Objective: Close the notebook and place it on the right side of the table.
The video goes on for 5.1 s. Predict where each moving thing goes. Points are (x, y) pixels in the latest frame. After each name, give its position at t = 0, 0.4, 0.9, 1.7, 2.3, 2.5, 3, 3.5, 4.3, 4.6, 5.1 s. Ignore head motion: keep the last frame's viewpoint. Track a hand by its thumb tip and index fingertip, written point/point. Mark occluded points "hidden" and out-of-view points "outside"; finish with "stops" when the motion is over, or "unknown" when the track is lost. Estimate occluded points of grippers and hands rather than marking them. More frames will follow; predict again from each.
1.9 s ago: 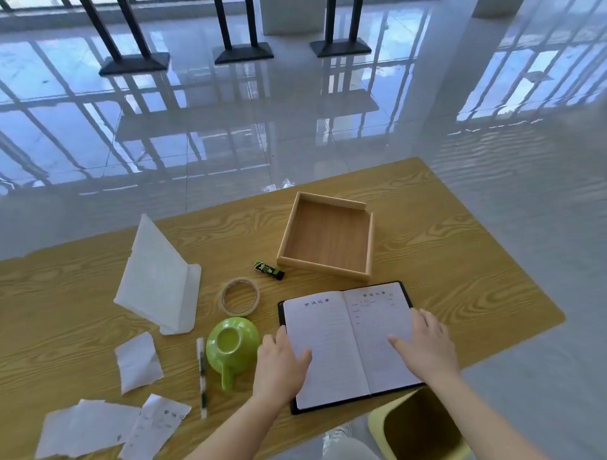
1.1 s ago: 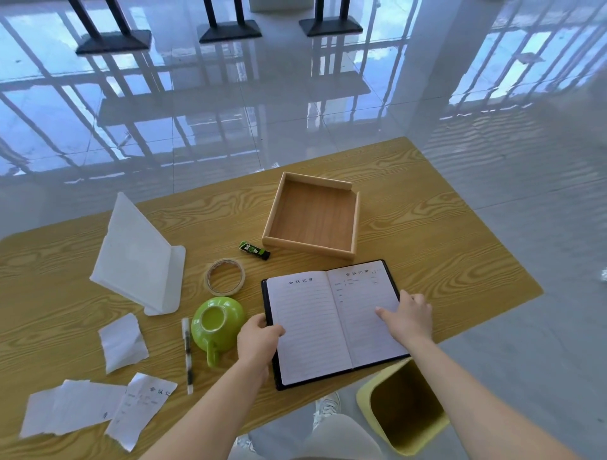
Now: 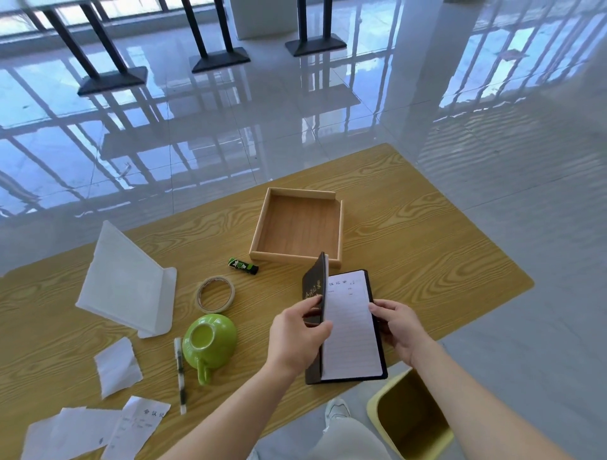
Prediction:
black notebook: (343, 324) (344, 322) (340, 323) (307, 331) (307, 331) (307, 331) (307, 331) (307, 331) (307, 331) (308, 329) (294, 338)
pen: (180, 376) (180, 376) (180, 376) (180, 376) (177, 359) (162, 361) (274, 324) (337, 315) (350, 325) (345, 319) (353, 325)
left hand: (331, 321)/(318, 291) (365, 322)/(356, 300) (349, 347)/(351, 320) (225, 390)/(219, 387) (176, 379)/(176, 376) (168, 378)/(161, 370) (278, 332)/(275, 319) (340, 326)/(342, 314) (314, 313)/(308, 299) (320, 299)/(312, 308) (322, 333)/(306, 307)
right hand: (369, 306)/(365, 304) (374, 297)/(359, 302) (358, 304)/(354, 299) (323, 317)/(327, 291) (321, 319)/(327, 293) (324, 319)/(328, 294) (328, 301)/(329, 296) (339, 306)/(333, 311) (342, 302)/(339, 308) (341, 300)/(335, 308) (349, 300)/(337, 310)

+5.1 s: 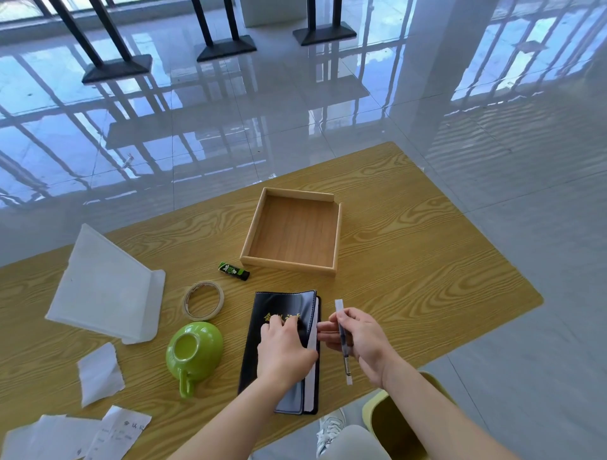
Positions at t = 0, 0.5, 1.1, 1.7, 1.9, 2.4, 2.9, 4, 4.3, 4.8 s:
black notebook: (283, 351) (286, 350) (261, 351) (263, 352) (277, 349) (286, 340) (290, 343) (328, 347) (360, 329) (402, 294)
pen: (343, 341) (342, 347) (295, 336) (256, 360) hidden hidden hidden hidden hidden hidden
left hand: (311, 348)/(296, 318) (283, 335)/(285, 311) (214, 338)/(224, 311) (227, 339)/(235, 311) (249, 339)/(248, 309) (317, 335)/(299, 310) (280, 354)/(271, 324) (314, 359)/(296, 318) (347, 342)/(334, 305) (399, 313)/(381, 272)
right hand: (340, 314)/(328, 324) (334, 319)/(325, 328) (290, 330)/(288, 314) (274, 338)/(266, 329) (297, 333)/(289, 324) (325, 311)/(316, 324) (310, 331)/(321, 315) (351, 339)/(354, 328) (385, 325)/(384, 318) (424, 288)/(421, 279)

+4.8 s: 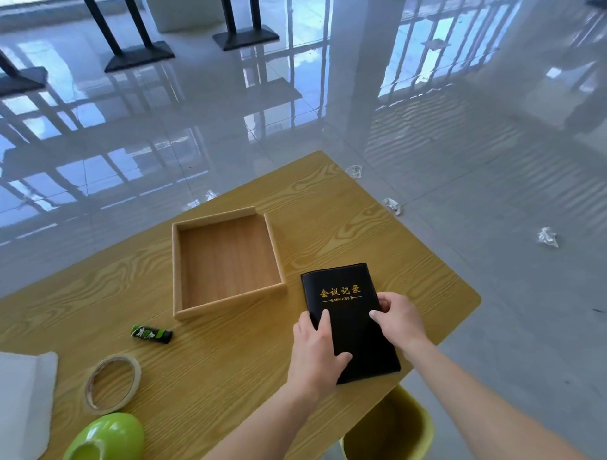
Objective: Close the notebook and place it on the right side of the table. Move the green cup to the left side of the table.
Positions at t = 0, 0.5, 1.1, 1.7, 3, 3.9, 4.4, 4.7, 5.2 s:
black notebook: (349, 322) (364, 278) (367, 252) (366, 242) (367, 229) stops
green cup: (106, 440) (106, 440) (106, 440) (106, 440) (106, 440) (106, 440) (106, 440) (106, 440) outside
left hand: (348, 348)/(322, 304) (378, 318)/(347, 264) (396, 279)/(359, 238) (395, 265)/(358, 228) (321, 266)/(300, 230) (153, 345)/(105, 309) outside outside outside
right hand: (370, 311)/(366, 301) (385, 262)/(387, 247) (390, 232)/(388, 219) (389, 221)/(387, 209) (342, 245)/(348, 222) (175, 316)/(175, 278) (74, 428)/(70, 384) outside/(71, 415) outside/(78, 434)

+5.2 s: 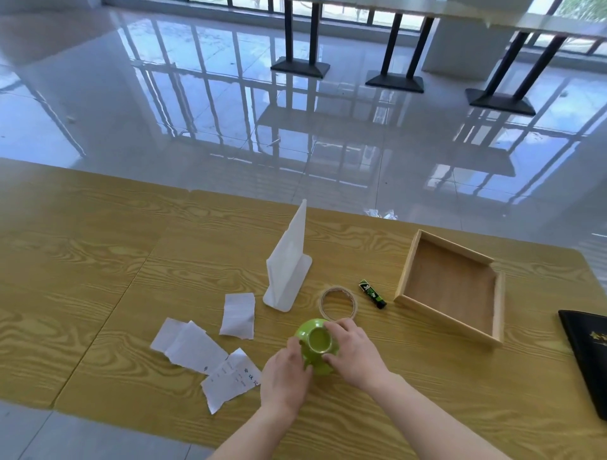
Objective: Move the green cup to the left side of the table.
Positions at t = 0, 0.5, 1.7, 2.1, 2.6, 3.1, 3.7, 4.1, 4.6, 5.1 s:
green cup: (316, 345) (319, 339) (337, 354) (337, 353) (320, 355) (237, 355) (140, 332) (136, 300) (137, 289) (136, 288)
left hand: (309, 363)/(302, 347) (300, 353)/(309, 359) (310, 373)/(315, 388) (322, 379)/(316, 398) (307, 388)/(297, 407) (231, 387)/(226, 413) (132, 368)/(124, 391) (124, 330)/(113, 350) (124, 315)/(122, 328) (123, 314)/(124, 317)
right hand: (323, 353)/(323, 320) (322, 336)/(324, 312) (357, 342)/(351, 327) (359, 352)/(357, 340) (344, 355)/(338, 342) (263, 348)/(254, 338) (170, 323)/(158, 317) (168, 296)/(156, 290) (164, 285)/(160, 276) (161, 285)/(162, 275)

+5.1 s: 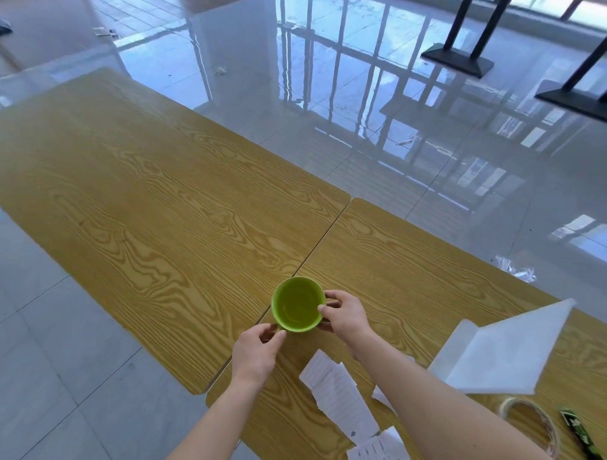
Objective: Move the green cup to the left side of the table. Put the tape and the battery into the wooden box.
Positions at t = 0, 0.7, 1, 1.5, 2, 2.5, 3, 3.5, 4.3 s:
white sign stand: (503, 351) (503, 351) (503, 351) (503, 351) (497, 351) (514, 383) (498, 369) (470, 329) (420, 261)
wooden box: outside outside outside outside outside outside outside (572, 417) (527, 347)
left hand: (284, 330)/(283, 333) (311, 359)/(304, 336) (355, 372)/(348, 348) (455, 413)/(447, 373) (487, 387)/(470, 375) (493, 421)/(494, 445) (494, 414)/(466, 401) (450, 359)/(454, 373) (399, 288)/(397, 296)
right hand: (320, 307)/(320, 293) (343, 328)/(345, 315) (378, 360)/(380, 343) (492, 441)/(490, 423) outside outside outside (546, 450)/(522, 449) (488, 365)/(474, 368)

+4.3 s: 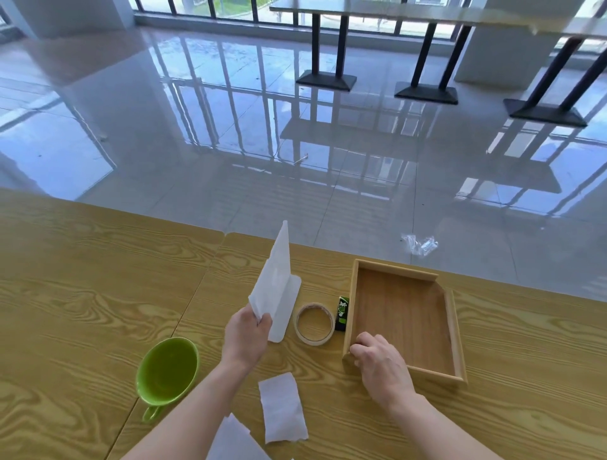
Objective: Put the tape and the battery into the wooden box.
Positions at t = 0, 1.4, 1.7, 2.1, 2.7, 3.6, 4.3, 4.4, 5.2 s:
white sign stand: (274, 283) (217, 237) (217, 237) (220, 233) stops
wooden box: (403, 321) (374, 290) stops
roll of tape: (314, 323) (314, 323) (314, 323) (314, 323) (295, 314) (300, 296) (353, 299) stops
black and green battery: (341, 314) (341, 314) (341, 314) (341, 314) (324, 304) (332, 299) (381, 309) (380, 308) (378, 301)
left hand: (264, 315)/(260, 325) (213, 267)/(212, 272) (212, 267)/(212, 272) (239, 294)/(214, 283) (303, 322)/(282, 288) (309, 306)/(283, 268) (360, 311)/(347, 269) (360, 311)/(347, 268) (227, 252)/(220, 218)
right hand: (365, 355)/(356, 363) (334, 319)/(328, 322) (333, 318)/(327, 321) (328, 322)/(330, 306) (309, 297)/(313, 279) (319, 303)/(322, 267) (374, 314)/(376, 277) (373, 314)/(377, 277) (416, 312)/(425, 300)

